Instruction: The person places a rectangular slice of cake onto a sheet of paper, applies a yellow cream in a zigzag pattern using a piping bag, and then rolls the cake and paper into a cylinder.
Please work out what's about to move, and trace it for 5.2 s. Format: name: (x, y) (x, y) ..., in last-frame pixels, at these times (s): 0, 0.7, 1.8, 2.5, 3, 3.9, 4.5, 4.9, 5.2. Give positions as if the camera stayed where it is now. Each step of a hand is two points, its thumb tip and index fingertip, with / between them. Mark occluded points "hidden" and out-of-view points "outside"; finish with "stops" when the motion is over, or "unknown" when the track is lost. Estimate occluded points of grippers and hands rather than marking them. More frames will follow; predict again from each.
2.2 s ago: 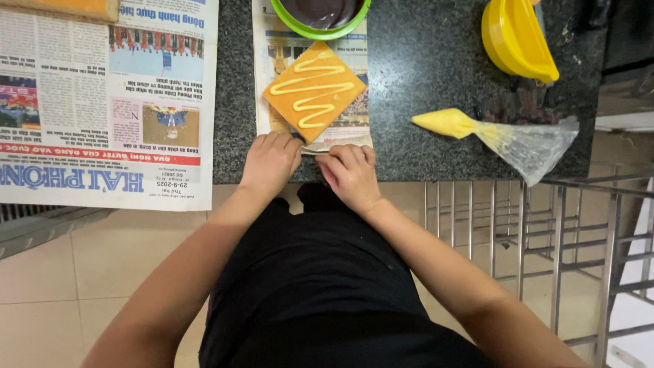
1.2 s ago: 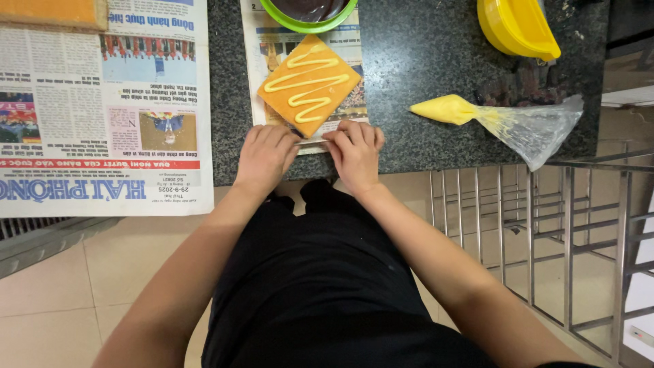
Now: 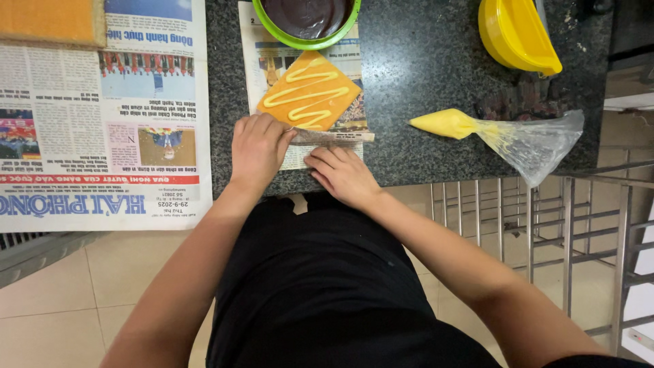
cake slice with zigzag cream: (309, 94) (311, 87) (314, 66) (314, 77) (312, 82) (314, 96) (316, 93) (312, 87) (311, 82)
small newspaper sheet with colour pictures: (317, 137) (311, 126) (311, 91) (316, 109) (313, 121) (319, 140) (319, 134) (312, 120) (309, 112)
left hand: (293, 132)/(286, 130) (296, 125)/(288, 121) (286, 89)/(287, 86) (300, 116)/(294, 102) (298, 126)/(296, 117) (298, 161)/(300, 142) (305, 146)/(304, 132) (301, 128)/(301, 114) (298, 117)/(299, 106)
right hand: (312, 176)/(306, 159) (327, 124)/(338, 120) (324, 88)/(338, 78) (327, 109)/(338, 100) (327, 130)/(332, 120) (329, 159)/(327, 144) (330, 138)/(330, 127) (322, 125)/(323, 116) (319, 111)/(323, 108)

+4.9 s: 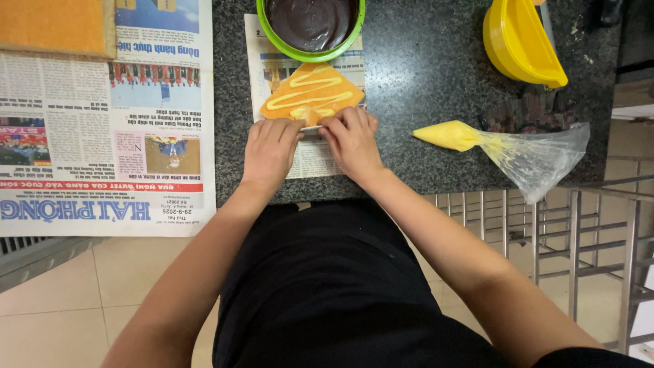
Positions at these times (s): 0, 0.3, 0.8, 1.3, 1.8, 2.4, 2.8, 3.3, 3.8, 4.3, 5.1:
cake slice with zigzag cream: (313, 96) (312, 91) (312, 78) (312, 85) (312, 76) (314, 75) (314, 74) (315, 74) (315, 65) hidden hidden
small newspaper sheet with colour pictures: (312, 129) (309, 121) (309, 106) (311, 116) (309, 100) (315, 98) (306, 94) (313, 95) (311, 90) (315, 76) (315, 65)
green bowl of chocolate: (311, 16) (311, 16) (311, 16) (311, 16) (311, 16) (311, 16) (311, 16) (312, 1) outside stops
left hand: (301, 136)/(301, 123) (298, 126)/(299, 115) (298, 106)/(297, 102) (304, 119)/(301, 107) (303, 92)/(299, 88) (304, 96)/(306, 78) (320, 128)/(316, 94) (324, 128)/(313, 90) (324, 127)/(312, 88) (328, 109)/(310, 63) (332, 99)/(315, 44)
right hand: (322, 134)/(323, 124) (319, 120)/(324, 117) (317, 103)/(321, 99) (312, 118)/(319, 110) (311, 99)/(324, 87) (314, 83)/(323, 78) (317, 82)/(323, 79) (354, 18)/(352, 40) (326, 77)/(337, 69) (322, 54)/(326, 51) (321, 38)/(328, 35)

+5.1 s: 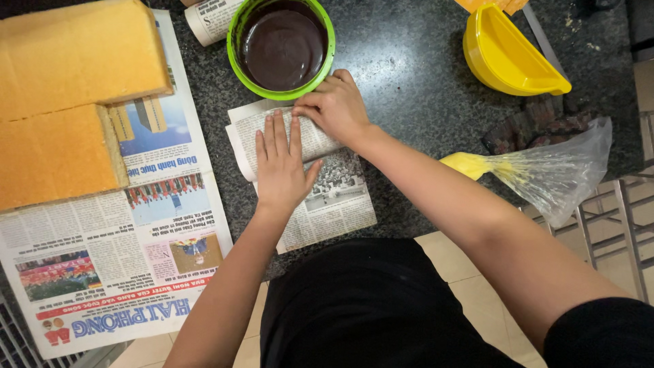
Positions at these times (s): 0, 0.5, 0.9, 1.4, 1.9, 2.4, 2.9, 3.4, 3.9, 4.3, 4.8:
small newspaper sheet with colour pictures: (296, 137) (295, 127) (292, 123) (292, 128) (289, 127) (289, 130) (285, 134) (282, 129) (281, 116) stops
green bowl of chocolate: (281, 45) (281, 45) (281, 45) (281, 45) (281, 45) (281, 45) (281, 45) (281, 45) (281, 45) (301, 30) (424, 35)
left hand: (321, 161)/(291, 118) (312, 155)/(286, 107) (304, 155)/(280, 102) (296, 157)/(280, 112) (297, 158)/(280, 114) (294, 165)/(279, 125) (290, 169)/(271, 127) (291, 159)/(264, 122) (282, 135)/(282, 99) (282, 119)/(282, 88) (278, 117)/(282, 85)
right hand: (294, 112)/(301, 105) (293, 100)/(297, 94) (310, 156)/(294, 115) (303, 139)/(288, 110) (307, 158)/(288, 119) (308, 154)/(289, 123) (304, 160)/(287, 120) (298, 149)/(294, 110) (303, 81)/(317, 65) (353, 31)/(350, 45) (358, 140)/(366, 125)

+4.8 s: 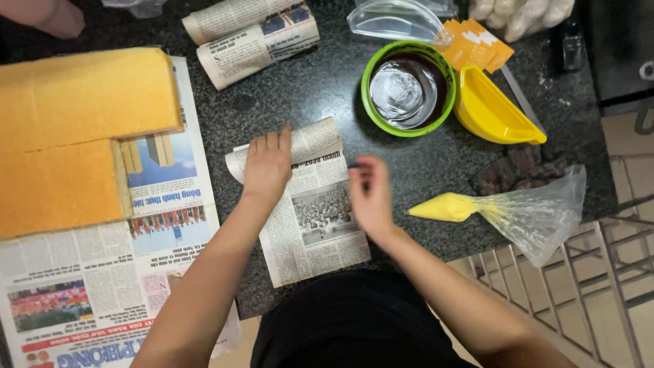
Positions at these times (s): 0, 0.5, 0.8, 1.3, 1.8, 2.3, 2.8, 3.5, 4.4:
cake slice with zigzag cream: hidden hidden (267, 109) (267, 149) (288, 154) (295, 138) hidden hidden hidden
small newspaper sheet with colour pictures: (286, 149) (289, 140) (265, 136) (268, 156) (281, 151) (285, 136) (293, 121) (286, 108) (289, 92)
left hand: (281, 152)/(286, 124) (284, 167)/(275, 122) (271, 166)/(248, 123) (276, 163)/(242, 134) (280, 152)/(252, 143) (283, 153)/(263, 132) (296, 153)/(287, 108) (287, 135)/(279, 92) (286, 107)/(284, 68)
right hand: (353, 173)/(360, 160) (309, 158)/(306, 149) (296, 165)/(307, 144) (280, 195)/(303, 166) (267, 193)/(278, 163) (272, 169)/(290, 138) (299, 132)/(295, 119) (292, 114)/(287, 105) (297, 86)/(302, 89)

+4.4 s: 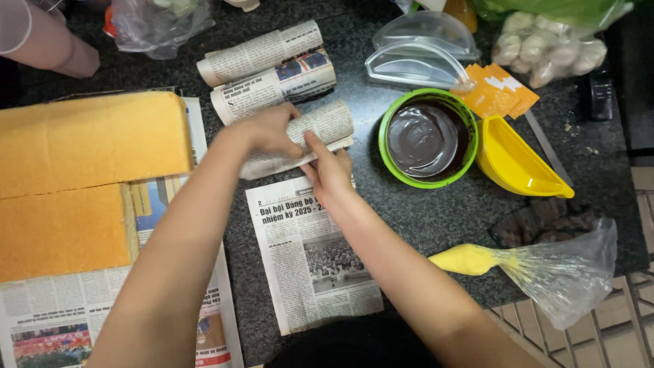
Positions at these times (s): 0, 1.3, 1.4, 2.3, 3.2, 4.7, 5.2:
small newspaper sheet with colour pictures: (301, 136) (289, 124) stops
plain square cake slice: hidden (85, 230) (85, 230) (85, 230) (83, 220) (313, 272) (319, 270)
left hand: (298, 155)/(297, 114) (303, 261)/(296, 229) (295, 256)/(284, 228) (105, 260)/(108, 264) (60, 251)/(79, 250) (287, 308)/(282, 287) (292, 311)/(290, 289)
right hand: (310, 135)/(315, 135) (336, 256)/(331, 230) (331, 251)/(328, 227) (157, 217)/(159, 198) (53, 222)/(84, 200) (350, 315)/(366, 283) (354, 320)/(365, 288)

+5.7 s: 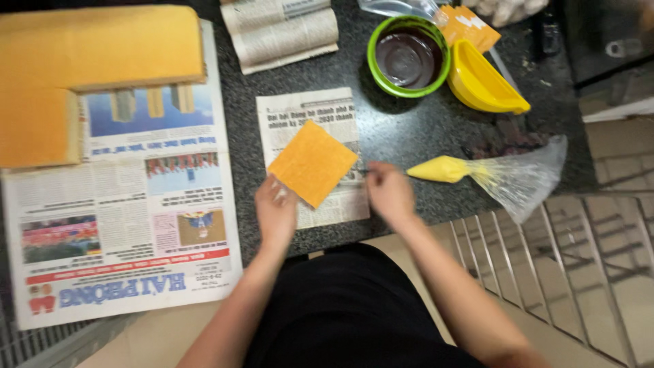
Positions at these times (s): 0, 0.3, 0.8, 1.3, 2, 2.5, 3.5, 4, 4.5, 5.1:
small newspaper sheet with black headline: (312, 158) (312, 158) (312, 158) (312, 158) (312, 158) (312, 158) (312, 158) (312, 158) (309, 163) (304, 170)
piping bag of yellow cream: (469, 168) (469, 168) (469, 168) (468, 162) (459, 169) (495, 166) (407, 180) (402, 172) stops
left hand: (292, 192)/(272, 176) (337, 181)/(322, 160) (421, 166)/(412, 144) (459, 173)/(456, 153) (409, 163)/(393, 156) (280, 179)/(266, 167) (275, 208)/(256, 186) (287, 212)/(260, 188) (282, 210)/(260, 187) (271, 198)/(249, 180)
right hand: (373, 173)/(371, 165) (466, 137)/(470, 135) (502, 135)/(502, 134) (506, 133)/(503, 127) (476, 158)/(464, 168) (504, 161)/(495, 154) (410, 158)/(391, 173) (396, 151)/(381, 167) stops

